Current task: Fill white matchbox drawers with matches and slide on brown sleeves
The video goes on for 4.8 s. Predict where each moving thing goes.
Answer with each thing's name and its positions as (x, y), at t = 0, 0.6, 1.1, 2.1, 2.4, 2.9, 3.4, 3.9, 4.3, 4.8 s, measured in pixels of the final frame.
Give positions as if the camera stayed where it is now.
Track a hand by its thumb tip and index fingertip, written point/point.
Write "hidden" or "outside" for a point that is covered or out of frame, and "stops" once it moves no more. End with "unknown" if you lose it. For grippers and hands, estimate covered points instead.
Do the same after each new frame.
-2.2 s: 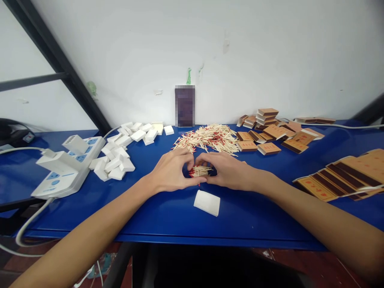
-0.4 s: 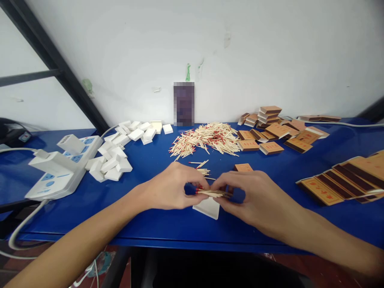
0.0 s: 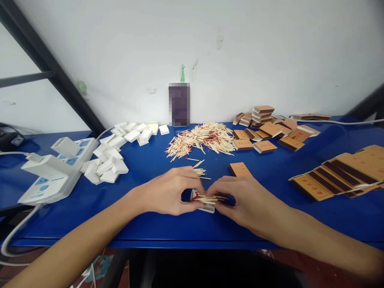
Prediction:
left hand: (205, 204)/(203, 201) (200, 212)/(197, 198) (200, 210)/(204, 199) (202, 210)/(215, 194) (202, 211)/(213, 195) (202, 209)/(212, 197) (192, 183)/(195, 174) (198, 182)/(198, 161) (200, 176)/(195, 172) (202, 178)/(199, 176)
right hand: (212, 201)/(207, 205) (207, 203)/(195, 210) (218, 204)/(212, 198) (215, 201)/(219, 206) (216, 204)/(216, 209) (218, 178)/(217, 182) (198, 173)/(191, 167) (209, 171)/(197, 167) (205, 174)/(204, 172) (211, 176)/(214, 178)

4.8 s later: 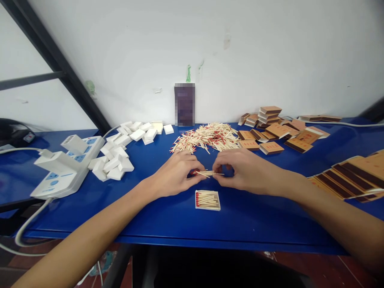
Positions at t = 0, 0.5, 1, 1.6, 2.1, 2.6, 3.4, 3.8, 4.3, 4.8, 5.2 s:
white matchbox drawer: (208, 200) (208, 199) (208, 197) (210, 196) (209, 194) (209, 191) (209, 189) (208, 191) (207, 193) (206, 193) (204, 182)
small bunch of red-tipped matches: (206, 174) (210, 194) (208, 194) (210, 193) (208, 192) (209, 190) (208, 190) (207, 190) hidden hidden hidden
left hand: (207, 177)/(204, 176) (214, 203)/(212, 196) (206, 207)/(205, 190) (200, 194)/(200, 189) (201, 192)/(197, 192) (209, 192)/(205, 190) (208, 205)/(208, 187) (207, 192)/(203, 186) (204, 186)/(207, 187) (201, 193)/(203, 178) (201, 190)/(197, 179)
right hand: (216, 175)/(218, 178) (229, 194)/(231, 201) (223, 193)/(222, 198) (212, 194)/(218, 190) (215, 196)/(219, 197) (220, 196)/(219, 192) (212, 192)/(218, 195) (211, 188)/(216, 189) (206, 175)/(203, 178) (214, 175)/(219, 178) (220, 173)/(222, 174)

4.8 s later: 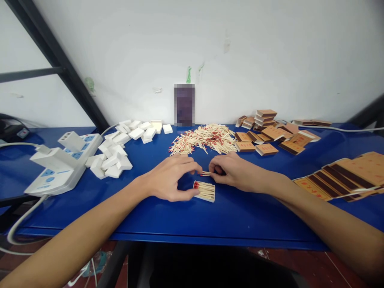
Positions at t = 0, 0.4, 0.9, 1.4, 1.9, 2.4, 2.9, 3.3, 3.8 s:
white matchbox drawer: (204, 191) (202, 181) (201, 181) (203, 181) (204, 180) stops
few red-tipped matches: (206, 174) (209, 168) (199, 180) (202, 179) (205, 167) (205, 179) hidden hidden hidden
left hand: (199, 191)/(201, 177) (199, 188)/(196, 178) (201, 189)/(197, 174) (190, 185)/(186, 180) (190, 182)/(190, 184) (198, 187)/(200, 173) (199, 182)/(204, 176) (201, 185)/(204, 176) (200, 187)/(199, 181)
right hand: (212, 175)/(216, 178) (218, 172)/(220, 174) (205, 183)/(209, 188) (210, 180)/(211, 186) (216, 170)/(216, 176) (217, 179)/(219, 184) (219, 179)/(221, 183) (215, 179)/(218, 183) (211, 186)/(207, 186)

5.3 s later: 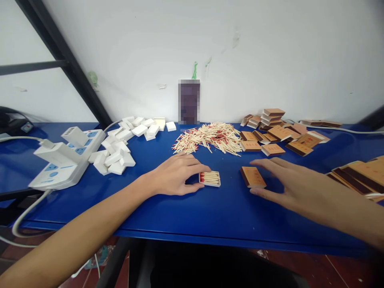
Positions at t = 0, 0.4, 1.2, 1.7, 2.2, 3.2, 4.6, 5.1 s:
white matchbox drawer: (210, 179) (211, 172) (210, 176) (211, 176) (212, 173) (206, 171) (204, 168) (204, 174)
brown matchbox sleeve: (253, 178) (235, 180) (231, 178) (231, 179) (232, 177) (219, 172) (217, 169) (217, 175)
left hand: (204, 185)/(210, 173) (204, 177)/(212, 170) (202, 180)/(215, 174) (202, 180)/(215, 173) (202, 177)/(214, 170) (205, 176)/(221, 159) (207, 171)/(211, 158) (212, 179)/(213, 163)
right hand: (251, 184)/(248, 166) (242, 189)/(231, 173) (238, 186)/(225, 174) (237, 186)/(226, 174) (236, 186)/(227, 173) (221, 179)/(213, 166) (218, 176)/(211, 166) (220, 184)/(214, 176)

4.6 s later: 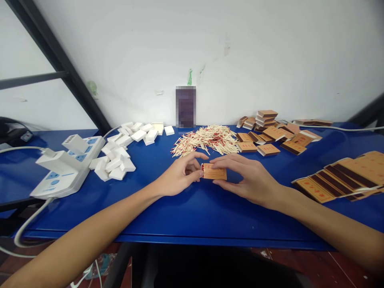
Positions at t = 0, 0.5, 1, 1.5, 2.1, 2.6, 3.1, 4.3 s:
white matchbox drawer: (203, 170) (203, 176) (247, 177) hidden hidden hidden hidden hidden
brown matchbox sleeve: (215, 171) (215, 177) (264, 186) (320, 187) hidden hidden hidden hidden
white matchbox drawer: hidden hidden hidden hidden (121, 164) (131, 165) (209, 200) (209, 200)
left hand: (206, 173)/(209, 161) (211, 181)/(211, 165) (211, 181)/(213, 170) (191, 162)/(190, 164) (129, 163)/(131, 155) (140, 169)/(143, 164) (151, 158)/(153, 158) (192, 148)/(189, 154)
right hand: (216, 178)/(210, 169) (219, 186)/(212, 178) (260, 193)/(253, 181) (306, 191)/(306, 184) (246, 154)/(244, 154) (237, 156)/(236, 156) (231, 153)/(231, 157) (210, 176)/(208, 178)

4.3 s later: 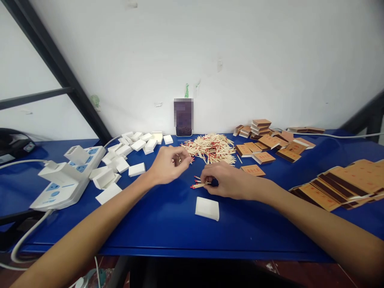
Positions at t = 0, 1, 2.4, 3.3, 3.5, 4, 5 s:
small bundle of red-tipped matches: (200, 184) (199, 188) (200, 189) (204, 192) stops
left hand: (190, 159)/(188, 164) (186, 182)/(187, 185) (193, 189)/(192, 187) (183, 168)/(183, 168) (183, 169)/(183, 168) (190, 176)/(194, 172) (190, 172)/(178, 181)
right hand: (209, 185)/(206, 187) (206, 187)/(203, 187) (207, 189)/(205, 192) (210, 171)/(207, 173) (210, 163)/(208, 164) (214, 170)/(208, 172) (207, 174)/(201, 178)

